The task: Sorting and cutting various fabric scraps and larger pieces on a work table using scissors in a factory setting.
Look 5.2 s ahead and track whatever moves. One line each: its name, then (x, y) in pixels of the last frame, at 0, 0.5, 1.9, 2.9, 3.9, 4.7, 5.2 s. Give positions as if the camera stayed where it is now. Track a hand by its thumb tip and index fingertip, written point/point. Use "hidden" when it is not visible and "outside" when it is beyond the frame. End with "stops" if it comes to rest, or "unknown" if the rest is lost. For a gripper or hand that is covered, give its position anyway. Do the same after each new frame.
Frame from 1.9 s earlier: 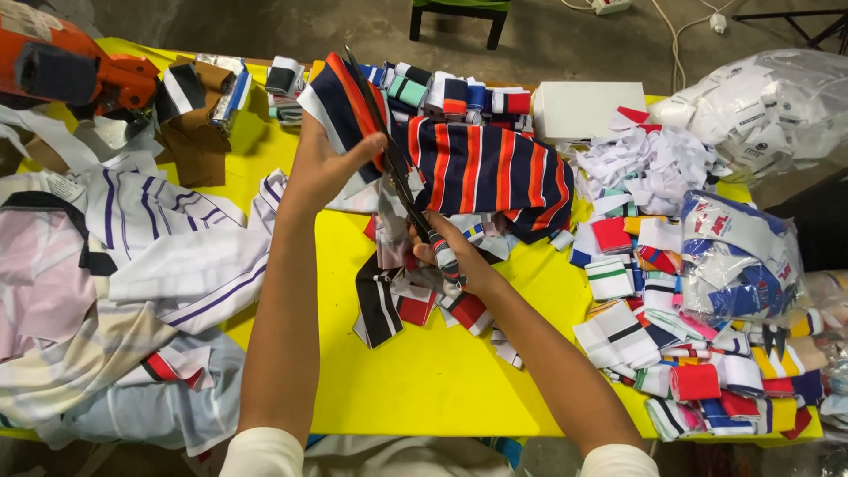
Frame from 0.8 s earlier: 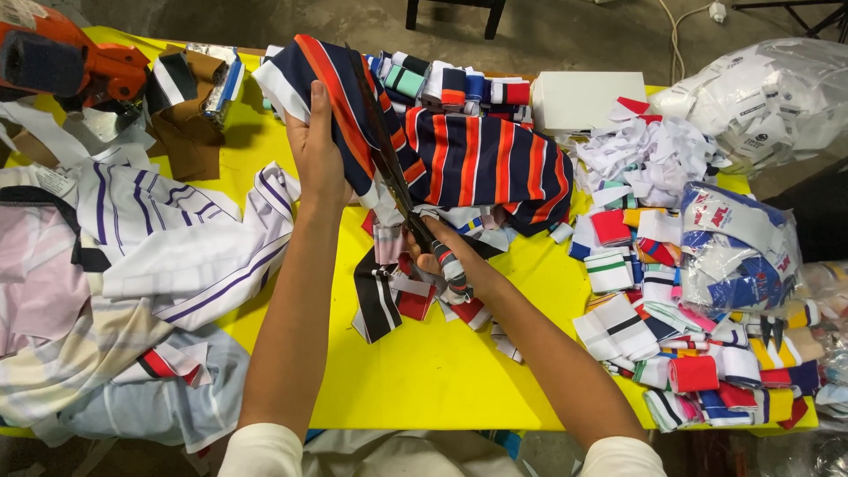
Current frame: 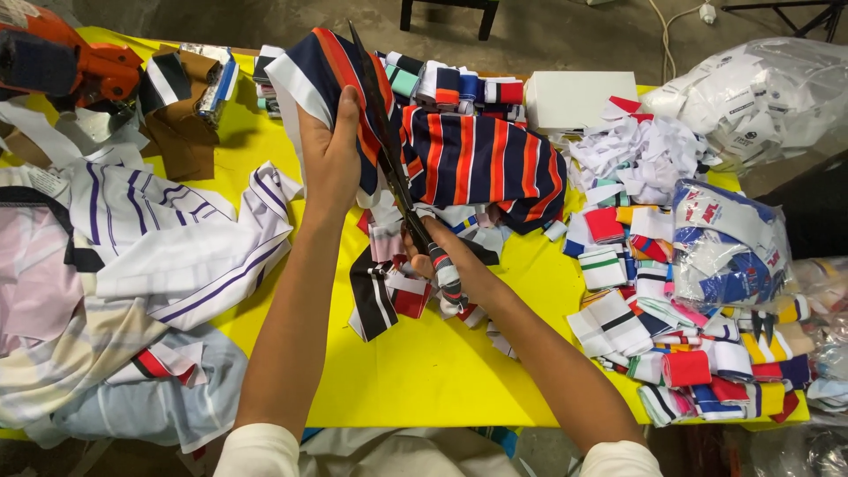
large black tailor scissors: (403, 199) (399, 195) (397, 201) (399, 198) (401, 200) (413, 207) (440, 263)
left hand: (345, 93)/(326, 71) (337, 95)/(315, 68) (329, 92)/(307, 68) (328, 93)/(305, 65) (333, 95)/(307, 63) (323, 91)/(305, 63) (306, 84)/(303, 65)
right hand: (420, 220)/(400, 241) (400, 249)/(399, 234) (399, 257)/(406, 248) (401, 255)/(413, 254) (401, 252)/(416, 256) (424, 268)/(432, 259) (504, 294)/(485, 256)

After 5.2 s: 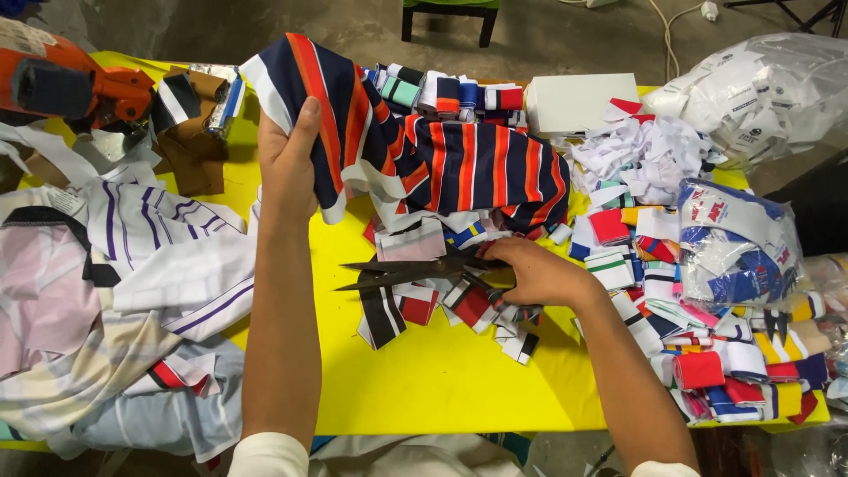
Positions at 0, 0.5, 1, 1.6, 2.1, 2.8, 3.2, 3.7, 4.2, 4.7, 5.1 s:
navy and orange striped fabric: (411, 146) (478, 170) (466, 155) (452, 164) (443, 160) (461, 174) (467, 169) (467, 175) (460, 179) (424, 157) (418, 155)
large black tailor scissors: (444, 269) (446, 270) (446, 270) (446, 270) (446, 270) (446, 270) (446, 270) (447, 270) (441, 277) (466, 245) (458, 222)
left hand: (307, 100)/(304, 81) (446, 159)/(434, 139) (423, 148)/(429, 139) (390, 123)/(391, 135) (354, 98)/(350, 114) (411, 163)/(399, 144) (399, 136)/(378, 127) (397, 135)/(388, 129) (384, 138)/(383, 138) (319, 113)/(316, 95) (342, 144)/(302, 90)
right hand: (507, 298)/(488, 261) (444, 196)/(442, 180) (526, 153)/(518, 131) (503, 165)/(493, 162) (502, 193)/(494, 190) (522, 202)/(532, 162) (483, 303)/(485, 267) (508, 300)/(490, 270) (497, 316)/(484, 272) (536, 300)/(493, 278) (521, 286)/(482, 278)

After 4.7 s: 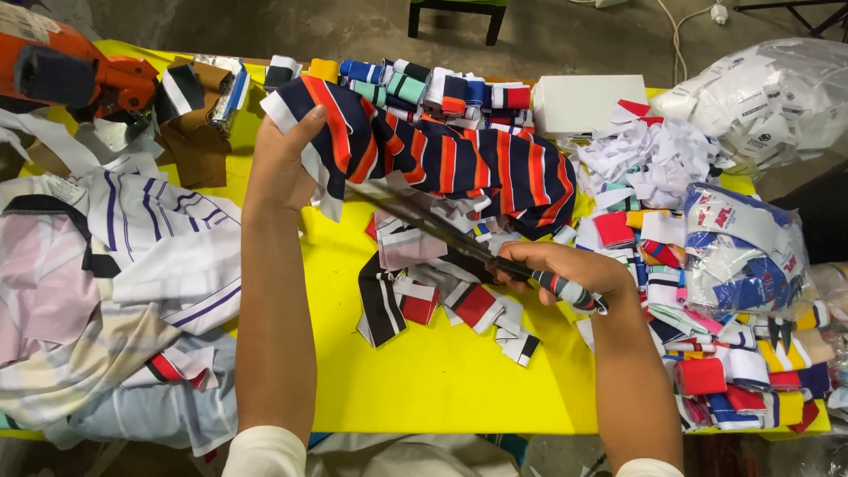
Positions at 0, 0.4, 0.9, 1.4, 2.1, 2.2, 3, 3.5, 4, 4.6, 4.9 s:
navy and orange striped fabric: (431, 156) (424, 154) (431, 153) (448, 157) (443, 167) (439, 165) (425, 156) (427, 164) (426, 153) (437, 155) (434, 153)
large black tailor scissors: (470, 246) (463, 224) (457, 223) (444, 210) (429, 231) (425, 227) (403, 224) (402, 223) (404, 222) (416, 212) (413, 213)
left hand: (326, 109)/(322, 90) (347, 141)/(308, 85) (363, 147)/(318, 85) (406, 155)/(349, 84) (342, 99)/(350, 116) (335, 97)/(346, 113) (295, 97)/(302, 91) (317, 90)/(334, 119) (332, 97)/(314, 90) (382, 128)/(349, 89) (347, 109)/(324, 77)
right hand: (540, 304)/(497, 281) (525, 290)/(486, 280) (489, 291)/(469, 267) (467, 227)/(448, 247) (428, 281)/(431, 259) (426, 282)/(425, 261) (419, 268)/(410, 260) (416, 245)/(409, 257) (425, 238)/(412, 252) (416, 270)/(415, 252) (413, 280)/(417, 255)

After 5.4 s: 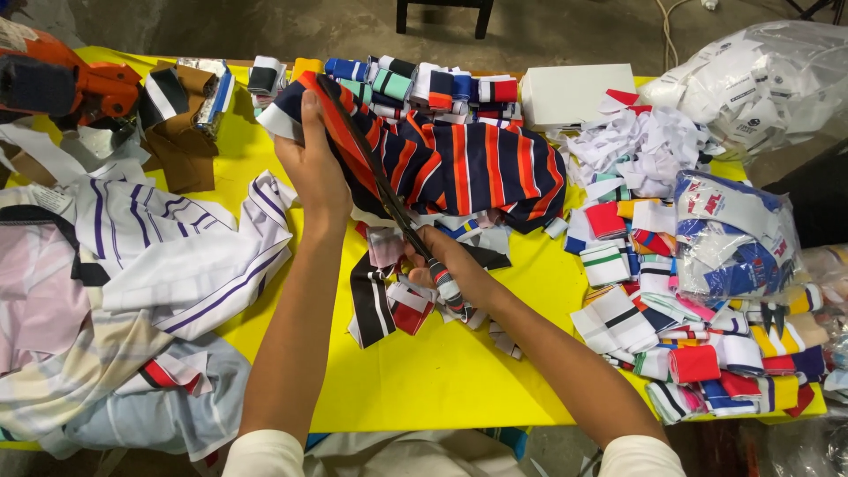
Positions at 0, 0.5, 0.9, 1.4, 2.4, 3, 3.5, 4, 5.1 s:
large black tailor scissors: (399, 212) (389, 221) (398, 215) (406, 215) (406, 218) (405, 218) (408, 218) (419, 216) (415, 218)
left hand: (310, 109)/(307, 101) (269, 104)/(276, 91) (293, 106)/(296, 86) (305, 105)/(306, 87) (298, 108)/(298, 89) (298, 112)/(297, 88) (302, 109)/(328, 89) (340, 131)/(352, 101) (328, 139)/(346, 101)
right hand: (408, 287)/(411, 258) (403, 251)/(394, 251) (417, 235)/(407, 245) (410, 271)/(416, 259) (409, 269)/(422, 268) (408, 270)/(417, 268) (411, 274)/(416, 269) (415, 267)/(417, 262) (413, 266)/(421, 271)

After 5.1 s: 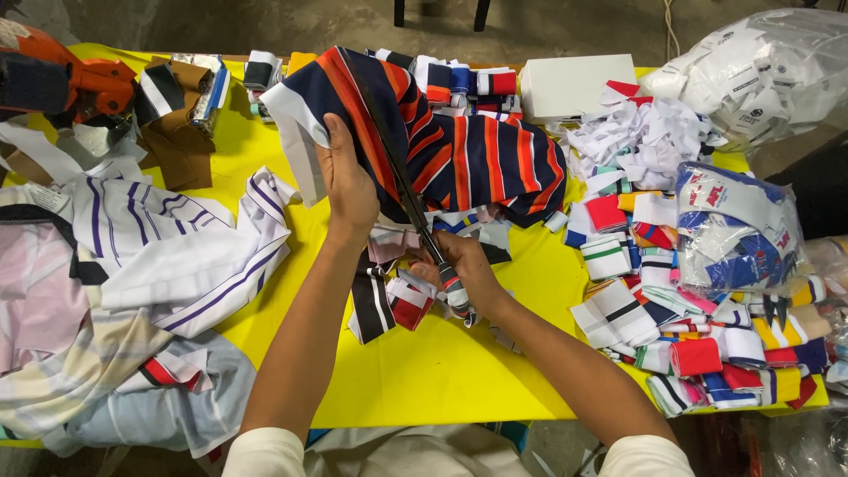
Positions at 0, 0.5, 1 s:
left hand: (324, 133)/(342, 93) (321, 131)/(341, 93) (322, 127)/(325, 88)

